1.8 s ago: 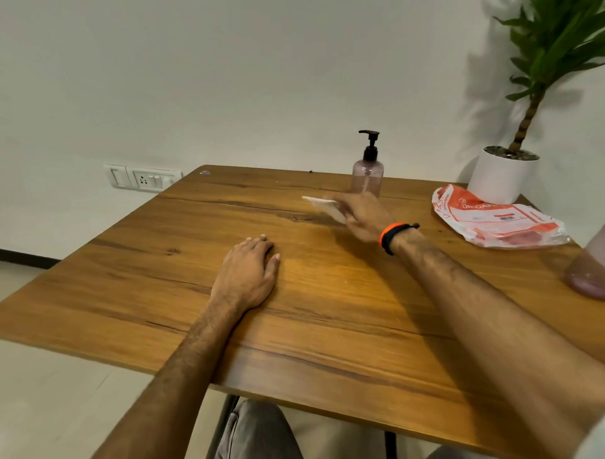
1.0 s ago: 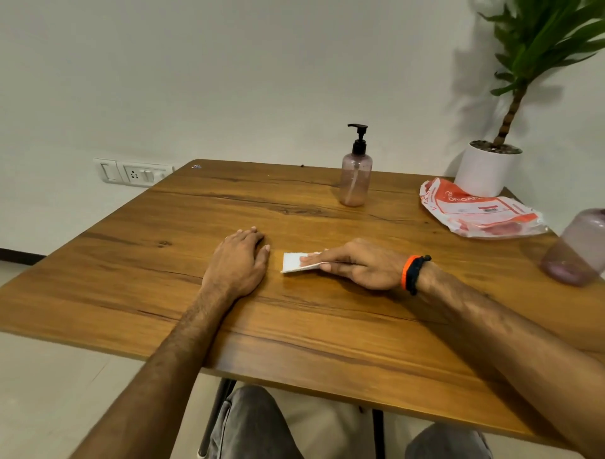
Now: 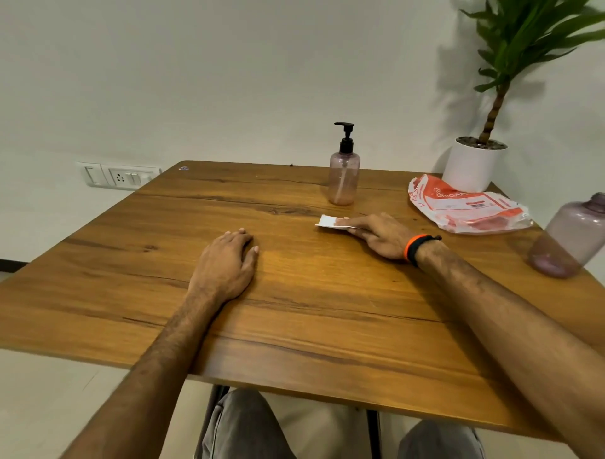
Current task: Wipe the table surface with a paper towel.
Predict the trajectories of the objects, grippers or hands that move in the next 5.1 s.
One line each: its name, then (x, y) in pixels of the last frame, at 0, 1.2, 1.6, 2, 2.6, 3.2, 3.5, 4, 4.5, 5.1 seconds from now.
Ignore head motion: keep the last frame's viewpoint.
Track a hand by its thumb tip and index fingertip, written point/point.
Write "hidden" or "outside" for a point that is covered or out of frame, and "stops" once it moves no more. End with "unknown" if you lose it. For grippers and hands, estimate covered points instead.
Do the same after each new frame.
white paper towel: (335, 222) (321, 239) (323, 235) (318, 238) (321, 253) (322, 258) (323, 255) (319, 235) (278, 256) (323, 295)
left hand: (255, 249)/(251, 236) (254, 248)/(249, 235) (255, 247)/(249, 235) (292, 225)/(275, 218) (297, 243)/(298, 232) (307, 240)/(289, 227) (306, 232)/(284, 214) (249, 258)/(241, 246) (242, 259)/(240, 245) (242, 262)/(240, 248)
right hand: (351, 229)/(338, 219) (332, 225)/(314, 227) (328, 225)/(321, 221) (323, 227)/(321, 222) (331, 238)/(328, 229) (325, 243)/(329, 222) (316, 247)/(315, 236) (334, 236)/(313, 223) (288, 263)/(266, 253) (339, 310)/(311, 287)

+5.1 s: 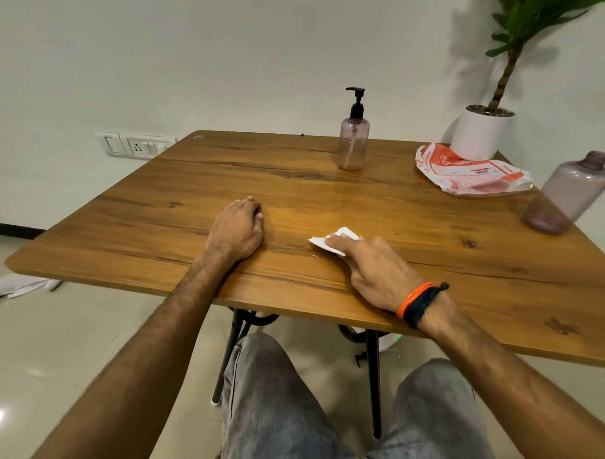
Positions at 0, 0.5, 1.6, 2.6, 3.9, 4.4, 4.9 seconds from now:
white paper towel: (333, 241) (273, 289) (346, 218) (272, 311) (316, 202) (324, 187) (330, 184)
left hand: (259, 215)/(257, 205) (259, 215)/(256, 207) (260, 216)/(257, 204) (260, 216)/(257, 209) (312, 200)/(291, 167) (315, 206)/(313, 164) (259, 214)/(255, 200)
right hand: (347, 253)/(322, 235) (287, 300)/(262, 290) (352, 226)/(338, 216) (282, 317)/(264, 315) (324, 187)/(337, 181) (324, 187)/(328, 185) (339, 188)/(326, 178)

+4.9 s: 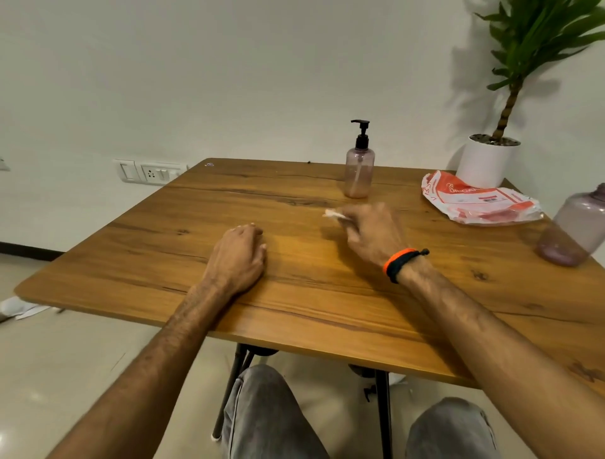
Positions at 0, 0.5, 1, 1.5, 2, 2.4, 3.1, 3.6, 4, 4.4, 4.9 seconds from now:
white paper towel: (337, 215) (293, 259) (323, 238) (323, 286) (351, 229) (363, 272) (364, 300) (258, 364) (340, 283) (288, 341) (361, 297)
left hand: (265, 244)/(261, 229) (260, 249)/(257, 237) (261, 249)/(258, 236) (262, 249)/(259, 236) (262, 250)/(259, 236) (262, 250)/(260, 237) (261, 250)/(258, 243) (259, 251)/(257, 243) (260, 250)/(257, 237) stops
right hand: (345, 218)/(332, 208) (303, 269)/(282, 257) (341, 243)/(318, 234) (332, 300)/(307, 281) (371, 237)/(345, 224) (373, 285)/(348, 268) (378, 316)/(348, 299) (281, 377)/(242, 350) (352, 304)/(325, 279) (314, 355)/(273, 330) (373, 320)/(342, 289)

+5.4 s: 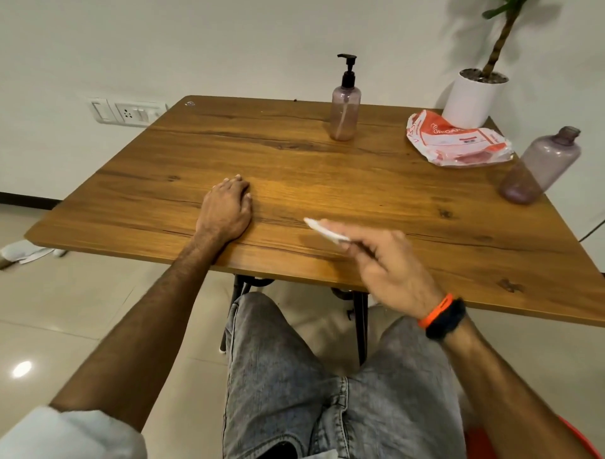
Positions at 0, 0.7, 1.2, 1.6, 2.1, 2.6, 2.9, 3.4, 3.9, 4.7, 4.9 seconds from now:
white paper towel: (327, 231) (325, 299) (326, 212) (265, 258) (261, 263) (331, 173) (355, 156) (283, 177) (291, 177) (284, 169) (346, 140)
right hand: (351, 244)/(322, 217) (352, 322)/(306, 285) (334, 231)/(313, 210) (290, 262)/(255, 248) (275, 282)/(237, 259) (346, 181)/(326, 169) (359, 169)/(345, 156) (303, 182)/(277, 167) (299, 189)/(277, 175) (297, 173)/(277, 166) (354, 151)/(336, 141)

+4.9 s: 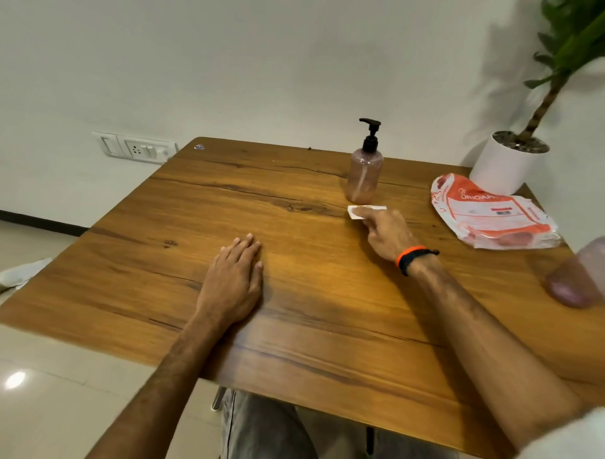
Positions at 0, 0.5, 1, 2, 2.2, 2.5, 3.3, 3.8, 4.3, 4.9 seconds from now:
white paper towel: (365, 211) (322, 249) (331, 286) (389, 234) (398, 248) (347, 346) (320, 293) (345, 220) (275, 354) (323, 285)
right hand: (373, 225)/(353, 210) (347, 260)/(317, 241) (344, 305)/(314, 283) (417, 254)/(388, 230) (413, 264)/(387, 246) (362, 369)/(328, 334) (333, 314)/(305, 285) (356, 230)/(337, 217) (307, 355)/(268, 352) (339, 300)/(308, 282)

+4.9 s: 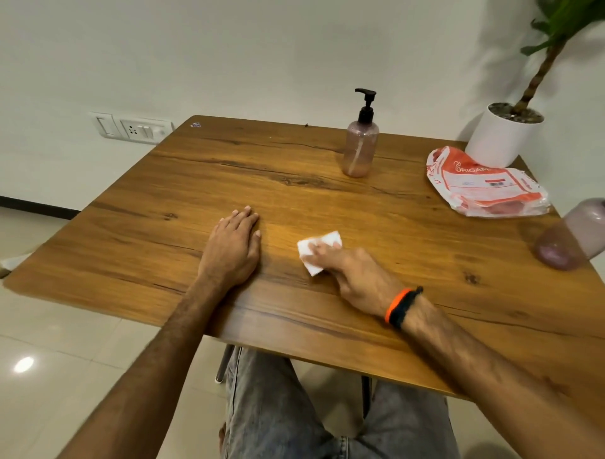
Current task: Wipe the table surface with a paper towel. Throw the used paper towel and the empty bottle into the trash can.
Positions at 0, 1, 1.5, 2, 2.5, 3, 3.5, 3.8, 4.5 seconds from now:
white paper towel: (320, 251) (336, 259) (364, 245) (488, 285) outside outside hidden hidden hidden
left hand: (257, 232)/(255, 212) (257, 232)/(256, 213) (359, 246)/(343, 225) (465, 275)/(468, 268) outside outside outside outside outside
right hand: (335, 265)/(305, 248) (341, 253)/(338, 243) (370, 240)/(375, 230) (502, 284)/(518, 279) outside outside outside outside outside

